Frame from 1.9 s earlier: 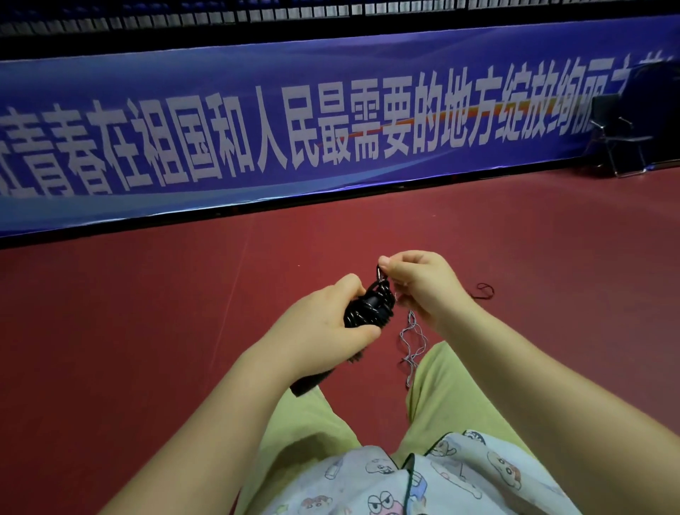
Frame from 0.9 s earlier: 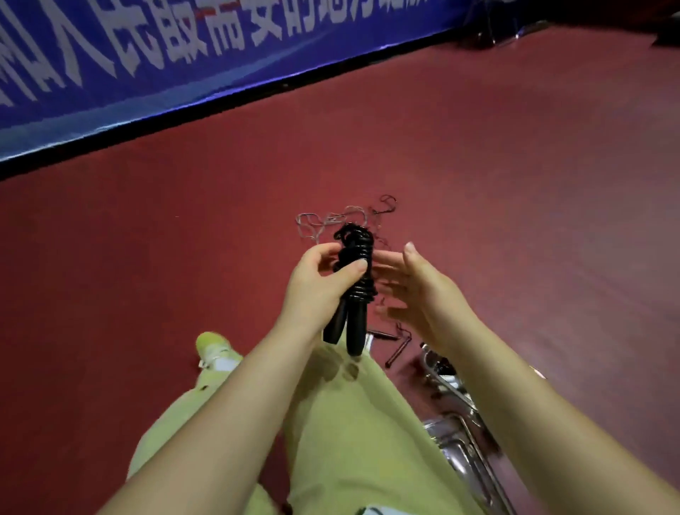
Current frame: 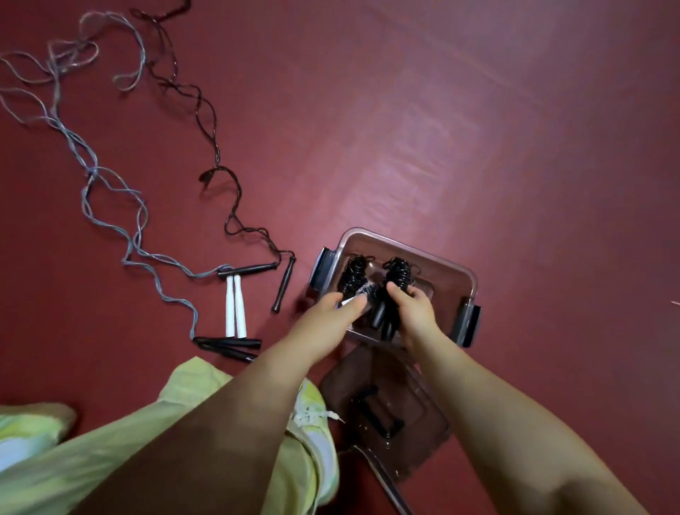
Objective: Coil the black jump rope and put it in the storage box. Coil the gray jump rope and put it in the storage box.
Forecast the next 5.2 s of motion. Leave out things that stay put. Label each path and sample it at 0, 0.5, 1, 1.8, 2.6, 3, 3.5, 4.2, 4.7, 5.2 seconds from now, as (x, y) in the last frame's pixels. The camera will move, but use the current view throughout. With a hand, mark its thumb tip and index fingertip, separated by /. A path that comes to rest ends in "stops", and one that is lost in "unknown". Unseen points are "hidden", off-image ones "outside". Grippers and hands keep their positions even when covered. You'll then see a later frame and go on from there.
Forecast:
black jump rope: (391, 292) (364, 283) (328, 286) hidden hidden hidden hidden hidden hidden hidden
gray jump rope with black handles: (136, 258) (136, 258) (136, 258) (151, 327) hidden hidden hidden hidden hidden hidden
left hand: (365, 293)/(351, 292) (332, 258)/(326, 270) (149, 267)/(164, 269) (96, 355)/(133, 356) unknown
right hand: (385, 286)/(386, 291) (353, 280)/(373, 278) (220, 280)/(219, 284) (150, 312)/(163, 323) unknown

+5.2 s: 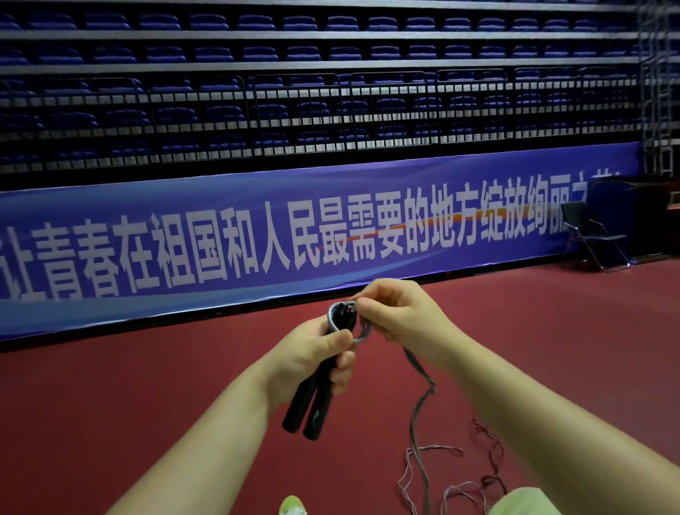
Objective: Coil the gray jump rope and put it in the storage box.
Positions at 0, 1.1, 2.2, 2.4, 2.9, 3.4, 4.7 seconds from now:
gray jump rope with black handles: (329, 350) (326, 336) (351, 368) (369, 363) (359, 372) (334, 363) (363, 373)
left hand: (361, 341)/(360, 335) (358, 307)/(354, 305) (383, 366)/(380, 352) (396, 369)/(393, 358) (394, 360)/(382, 367) (370, 344)/(363, 327) (386, 399)/(380, 392)
right hand: (353, 300)/(353, 311) (358, 297)/(361, 321) (376, 329)/(384, 335) (371, 323)/(374, 320) (349, 316)/(377, 318) (363, 318)/(354, 341) (370, 325)/(375, 356)

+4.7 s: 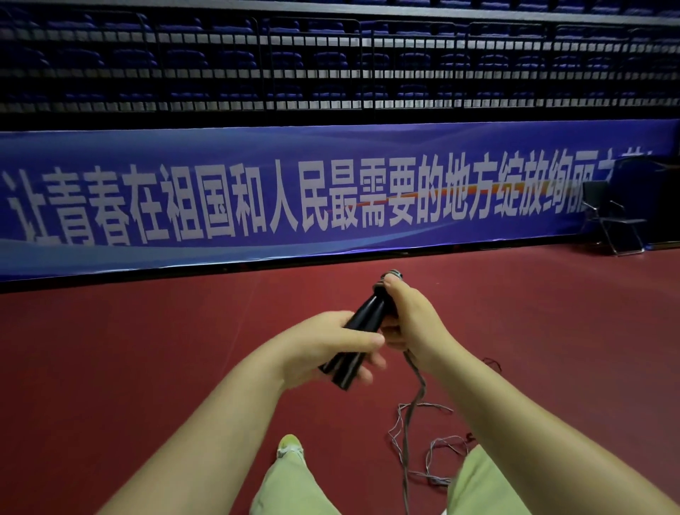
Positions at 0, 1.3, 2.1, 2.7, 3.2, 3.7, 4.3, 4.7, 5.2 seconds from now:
gray jump rope with black handles: (370, 319) (379, 316) (363, 326) (370, 313) (378, 315) (367, 304) (373, 308) (367, 321) (365, 316)
left hand: (391, 342)/(384, 337) (384, 341)/(368, 321) (359, 324)/(370, 362) (373, 328)/(352, 314) (357, 293)/(391, 354) (345, 301)/(333, 340) (365, 317)/(344, 315) (360, 311)/(372, 348) (359, 307)/(374, 354)
right hand: (379, 276)/(382, 305) (385, 287)/(398, 325) (380, 297)/(382, 334) (380, 281)/(398, 330) (394, 281)/(379, 302) (378, 294)/(389, 330) (382, 285)/(382, 328) (382, 282)/(380, 315) (384, 287)/(387, 330)

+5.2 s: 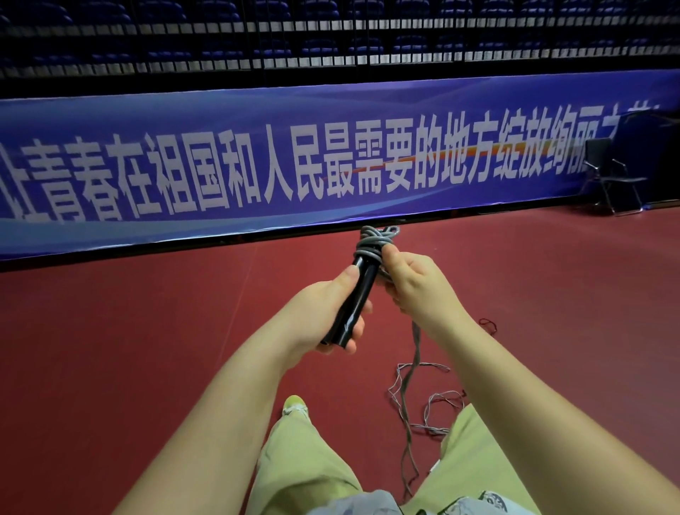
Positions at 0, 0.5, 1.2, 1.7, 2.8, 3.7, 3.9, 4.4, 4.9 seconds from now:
gray jump rope with black handles: (364, 273) (366, 259) (368, 270) (365, 277) (368, 280) (377, 276) (385, 277) (376, 278) (371, 287)
left hand: (357, 263)/(374, 310) (356, 274)/(334, 298) (361, 283)/(337, 297) (363, 290)/(333, 300) (351, 280)/(362, 326) (370, 300)/(344, 291) (354, 266)/(379, 319) (361, 279)/(375, 328) (360, 310)/(345, 321)
right hand: (383, 243)/(387, 286) (392, 228)/(364, 272) (384, 236)/(366, 276) (377, 243)/(365, 290) (391, 255)/(370, 284) (387, 252)/(380, 286) (402, 239)/(385, 274) (398, 248)/(383, 301) (376, 254)/(364, 306)

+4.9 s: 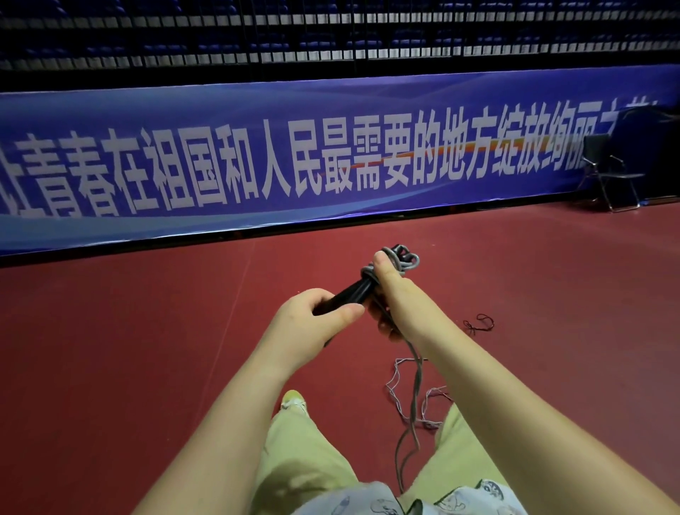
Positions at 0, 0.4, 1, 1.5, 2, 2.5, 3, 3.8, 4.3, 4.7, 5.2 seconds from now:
gray jump rope with black handles: (370, 281) (393, 276) (365, 280) (364, 275) (370, 255) (366, 257) (380, 259) (373, 246) (375, 246) (373, 266) (399, 259)
left hand: (359, 304)/(343, 315) (348, 255)/(407, 321) (347, 270)/(375, 320) (360, 288)/(333, 296) (333, 250)/(395, 309) (349, 255)/(370, 308) (384, 283)/(363, 296) (334, 244)/(376, 316) (343, 245)/(344, 297) (348, 281)/(336, 307) (351, 262)/(426, 327)
right hand: (374, 248)/(363, 300) (395, 243)/(376, 258) (371, 248)/(373, 292) (365, 261)/(372, 297) (384, 227)/(368, 267) (380, 235)/(380, 279) (370, 236)/(378, 271) (392, 231)/(357, 263) (389, 236)/(374, 292) (354, 252)/(353, 301) (406, 256)/(368, 266)

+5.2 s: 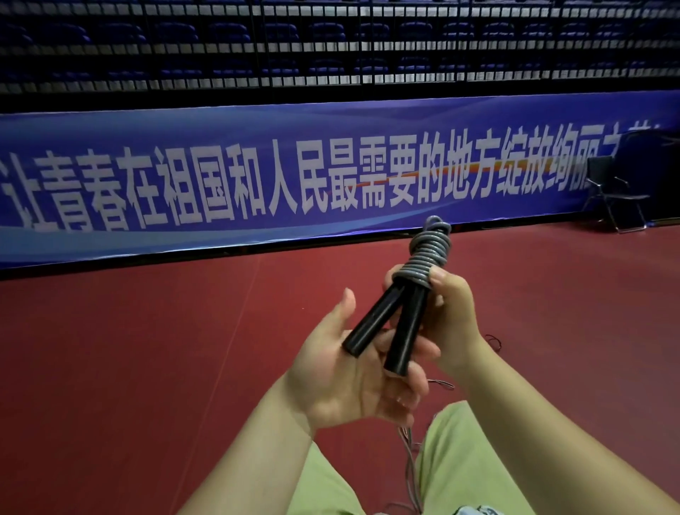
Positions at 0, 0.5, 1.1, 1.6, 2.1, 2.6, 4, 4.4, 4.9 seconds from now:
gray jump rope with black handles: (412, 287) (374, 286) (379, 294) (379, 300) (371, 305) (378, 288) (381, 304) stops
left hand: (365, 288)/(439, 355) (346, 290)/(380, 341) (357, 313)/(350, 331) (373, 333)/(373, 342) (333, 303)/(381, 353) (347, 288)/(375, 323) (350, 305)/(390, 358) (355, 306)/(384, 357) (370, 323)/(351, 335)
right hand: (420, 285)/(380, 291) (387, 271)/(390, 315) (370, 280)/(374, 326) (382, 287)/(394, 321) (384, 303)/(386, 326) (385, 290)/(385, 326) (386, 297)/(388, 330) (389, 297)/(398, 338) (376, 285)/(375, 327)

